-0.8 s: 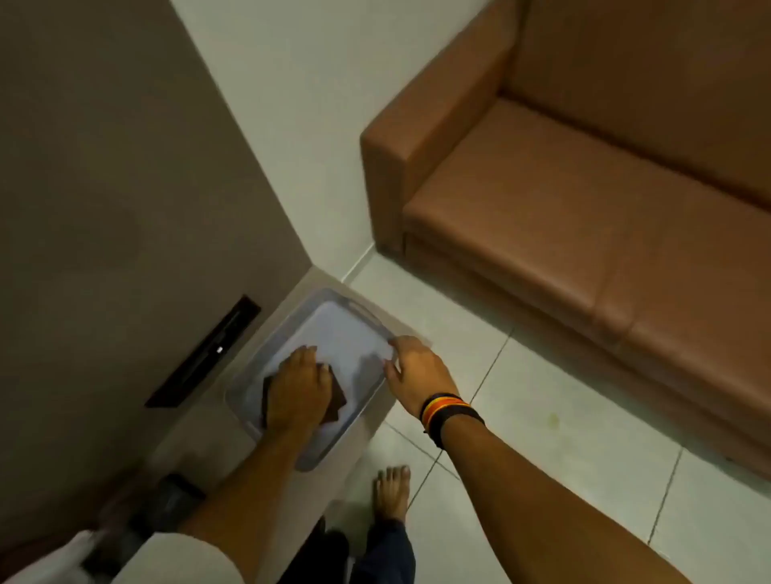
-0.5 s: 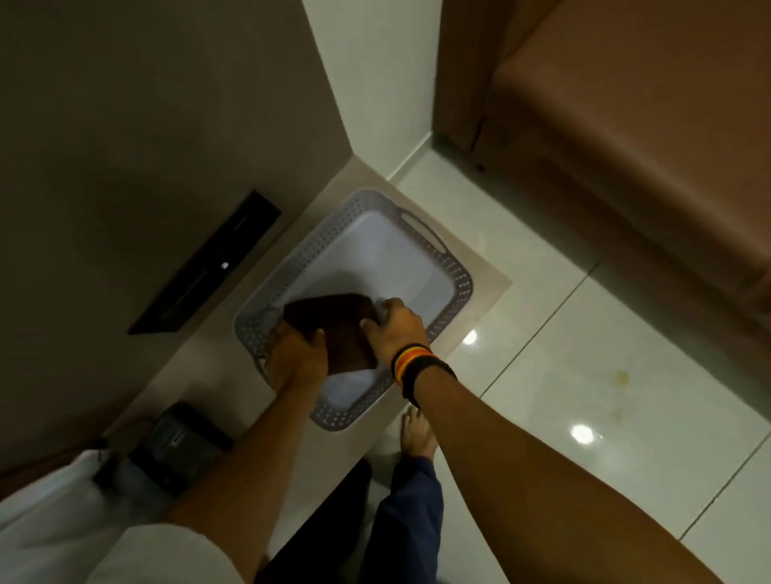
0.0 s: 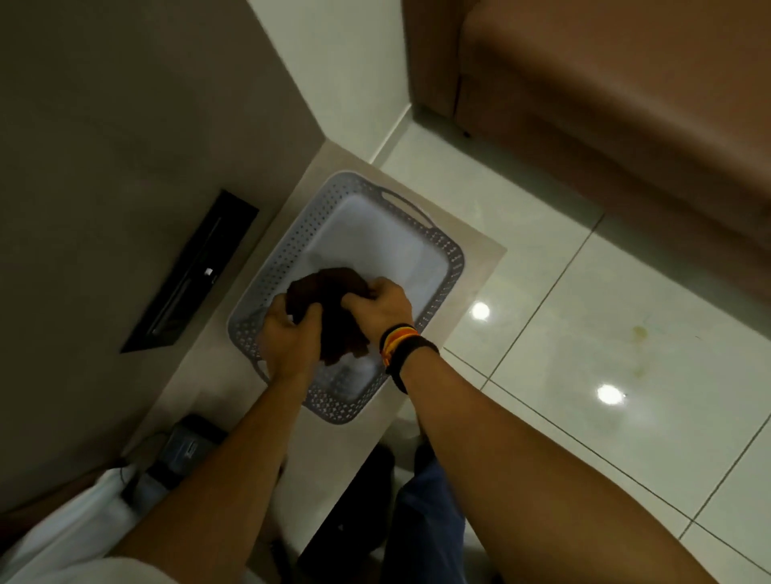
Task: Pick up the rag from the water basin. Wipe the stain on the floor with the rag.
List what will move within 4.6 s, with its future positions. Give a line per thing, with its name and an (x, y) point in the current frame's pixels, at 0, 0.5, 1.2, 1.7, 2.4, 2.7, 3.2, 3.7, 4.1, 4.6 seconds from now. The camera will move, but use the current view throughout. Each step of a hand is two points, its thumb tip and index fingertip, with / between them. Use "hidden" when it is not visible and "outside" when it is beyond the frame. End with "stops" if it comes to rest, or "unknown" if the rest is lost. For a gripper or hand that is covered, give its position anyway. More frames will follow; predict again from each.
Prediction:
dark brown folded rag: (329, 311) (633, 390) (628, 424) (633, 421) (662, 399) (628, 366) (669, 344) (633, 316) (643, 318) (564, 383)
left hand: (316, 307)/(308, 296) (623, 371)/(603, 353) (608, 413)/(596, 392) (611, 341)/(584, 284) (558, 341)/(546, 271) (559, 342)/(548, 271) (562, 342)/(547, 271) (561, 341)/(547, 270) (556, 341)/(546, 270) (536, 339)/(548, 271)
right hand: (348, 299)/(357, 294) (671, 392)/(669, 387) (662, 428)/(680, 426) (614, 395)/(647, 406) (648, 372)/(681, 383) (602, 362)/(617, 343) (644, 334)/(664, 320) (607, 309)/(626, 292) (618, 305)/(640, 294) (535, 376)/(552, 360)

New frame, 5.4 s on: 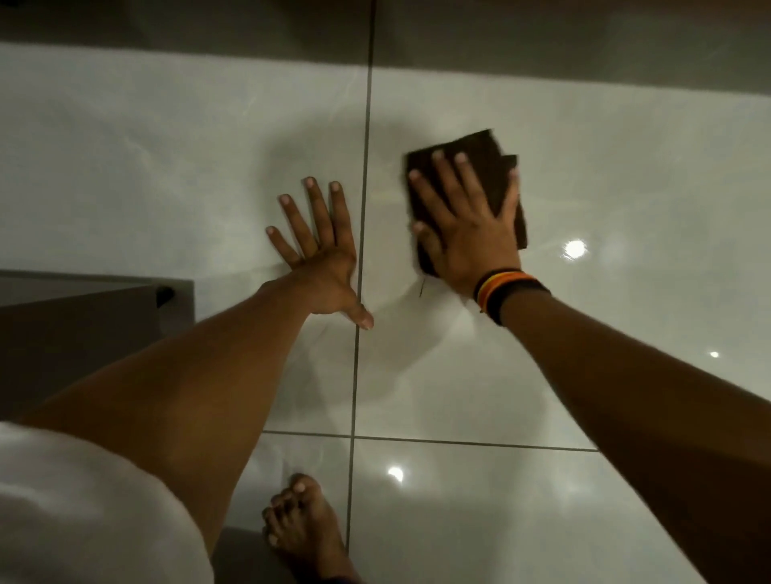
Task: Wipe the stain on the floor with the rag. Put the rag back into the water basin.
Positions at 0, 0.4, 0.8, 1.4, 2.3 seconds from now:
dark brown folded rag: (466, 205) (465, 325) (564, 268) (478, 412) hidden
left hand: (381, 332)/(334, 191) (378, 332)/(332, 192) (375, 334)/(335, 195) (471, 442)/(426, 417) unknown
right hand: (423, 223)/(422, 175) (418, 345)/(422, 299) (524, 260)/(549, 220) (502, 419)/(540, 395) unknown

